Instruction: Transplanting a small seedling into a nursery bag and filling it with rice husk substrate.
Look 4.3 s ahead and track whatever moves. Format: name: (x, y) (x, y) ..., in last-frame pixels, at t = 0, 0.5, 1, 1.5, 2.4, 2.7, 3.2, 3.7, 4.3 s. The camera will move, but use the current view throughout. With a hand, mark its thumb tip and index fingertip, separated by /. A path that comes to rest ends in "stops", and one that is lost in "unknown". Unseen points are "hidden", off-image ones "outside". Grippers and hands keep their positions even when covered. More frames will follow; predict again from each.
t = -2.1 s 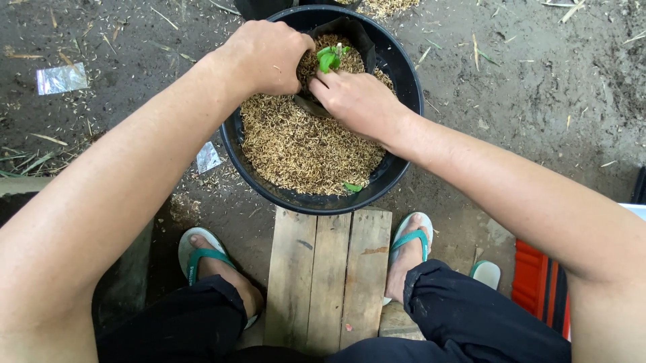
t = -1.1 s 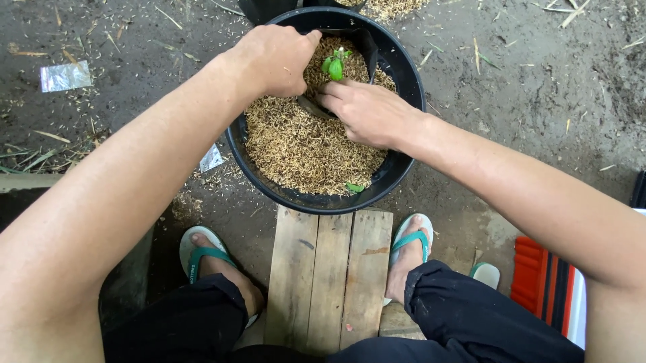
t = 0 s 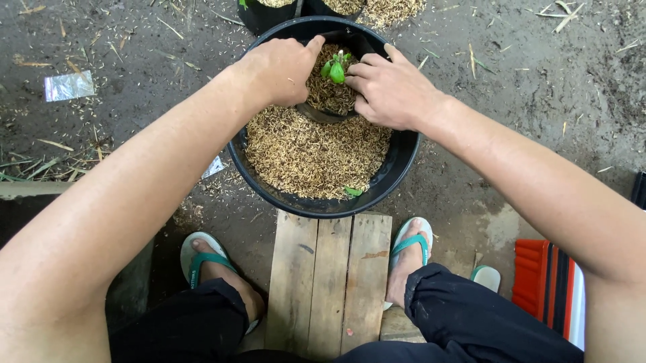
left hand: (296, 83)/(320, 32) (309, 93)/(326, 32) (296, 89)/(321, 38) (292, 86)/(321, 40) (304, 90)/(320, 35) (308, 81)/(320, 36) (301, 62)/(317, 32) (314, 67)/(333, 36) (303, 73)/(332, 41)
right hand: (353, 100)/(344, 79) (356, 93)/(340, 66) (361, 102)/(347, 91) (354, 128)/(328, 117) (362, 121)/(334, 98) (326, 98)/(329, 90) (325, 117)/(287, 79) (314, 172)/(315, 163) (336, 181)/(327, 143)

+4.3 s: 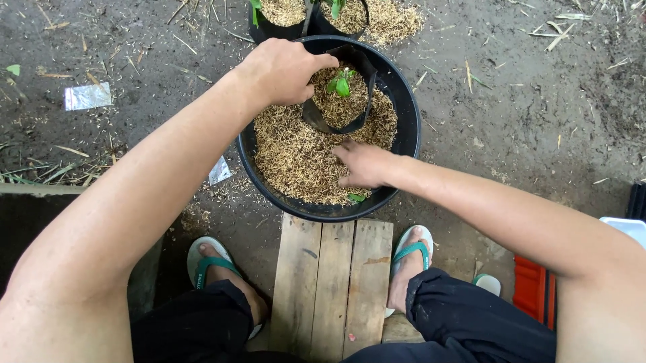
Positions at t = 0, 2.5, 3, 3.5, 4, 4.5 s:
black nursery bag with seedling: (340, 90) (336, 114) (339, 109) (342, 95) (341, 91) (341, 89)
right hand: (339, 187)/(330, 152) (362, 128)/(360, 124) (356, 147)/(339, 122) (349, 149)/(327, 118) (342, 147)/(318, 102) (341, 144)/(316, 109)

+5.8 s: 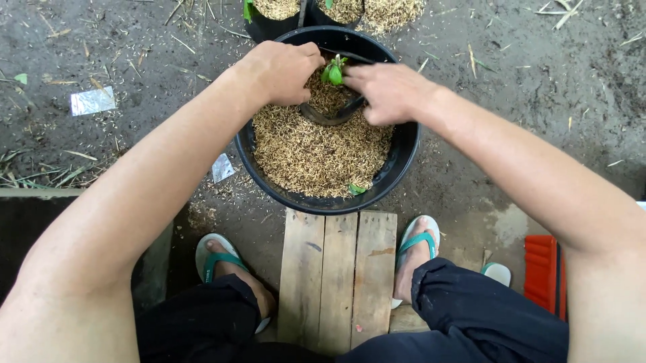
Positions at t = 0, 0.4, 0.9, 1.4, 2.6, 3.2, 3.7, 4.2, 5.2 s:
handful of rice husks: hidden hidden hidden hidden (313, 159) (317, 166) (366, 86) (356, 64) (351, 64)
left hand: (312, 94)/(324, 57) (306, 101)/(315, 76) (308, 104)/(304, 91) (307, 102)/(307, 82) (299, 69)/(318, 59) (298, 74)/(306, 71) (306, 83)/(315, 65) (323, 90)/(331, 55) (315, 80)/(324, 55)
right hand: (373, 108)/(341, 81) (373, 115)/(361, 99) (363, 128)/(367, 120) (352, 139)/(352, 127) (310, 177)/(297, 146) (322, 175)/(299, 167) (356, 93)/(345, 90) (359, 63)/(339, 56) (344, 78)/(336, 60)

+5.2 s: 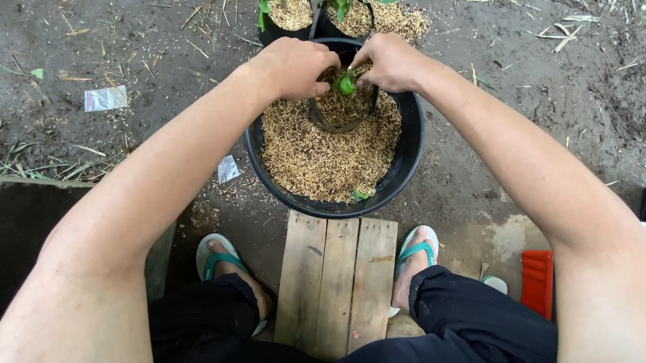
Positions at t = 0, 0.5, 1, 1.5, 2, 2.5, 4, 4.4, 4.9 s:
left hand: (327, 88)/(336, 65) (328, 88)/(335, 65) (326, 86)/(334, 64) (326, 88)/(331, 67) (326, 90)/(332, 71) (317, 91)/(322, 75) (305, 90)/(335, 62) (312, 90)/(332, 55) (307, 88)/(344, 60)
right hand: (355, 87)/(348, 70) (356, 75)/(341, 71) (353, 72)/(347, 70) (357, 73)/(348, 71) (375, 126)/(345, 106) (358, 142)/(329, 115) (367, 144)/(344, 114) (370, 125)/(346, 84) (372, 111)/(350, 87)

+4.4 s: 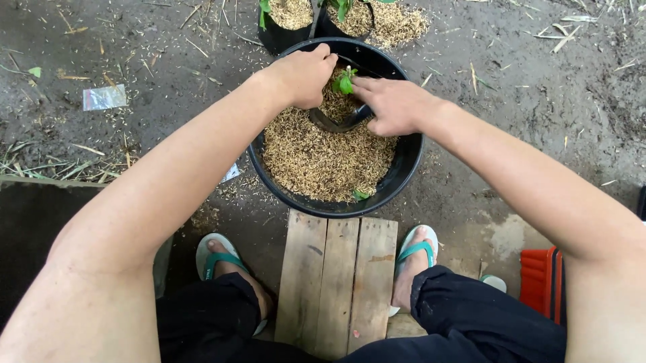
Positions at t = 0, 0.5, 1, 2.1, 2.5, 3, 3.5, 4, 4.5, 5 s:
left hand: (314, 89)/(334, 53) (310, 87)/(346, 59) (317, 100)/(335, 53) (311, 95)/(335, 51) (312, 106)/(340, 48) (325, 107)/(331, 55) (327, 105)/(330, 58) (323, 108)/(341, 50) (321, 106)/(339, 47) (317, 106)/(337, 49)
right hand: (372, 124)/(349, 83) (375, 110)/(352, 86) (379, 125)/(352, 95) (347, 142)/(324, 102) (356, 146)/(328, 108) (371, 144)/(345, 118) (378, 111)/(352, 77) (377, 102)/(351, 91) (380, 101)/(355, 92) (375, 124)/(357, 107)

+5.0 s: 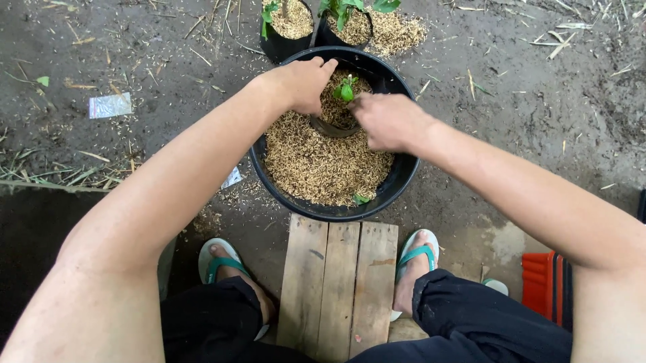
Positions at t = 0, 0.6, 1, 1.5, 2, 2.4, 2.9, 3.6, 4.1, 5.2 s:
left hand: (316, 112)/(336, 57) (308, 93)/(327, 75) (309, 90)/(330, 61) (310, 97)/(330, 67) (314, 104)/(333, 62) (321, 107)/(339, 60) (312, 101)/(331, 59) (310, 98)/(332, 58) (316, 105)/(338, 59) (323, 105)/(337, 56)
right hand: (373, 129)/(356, 113) (341, 146)/(317, 104) (336, 140)/(317, 108) (351, 153)/(323, 126) (377, 126)/(359, 104) (382, 119)/(351, 95) (370, 104)/(345, 101) (379, 115)/(351, 96) (385, 125)/(362, 111) (325, 195)/(327, 155)

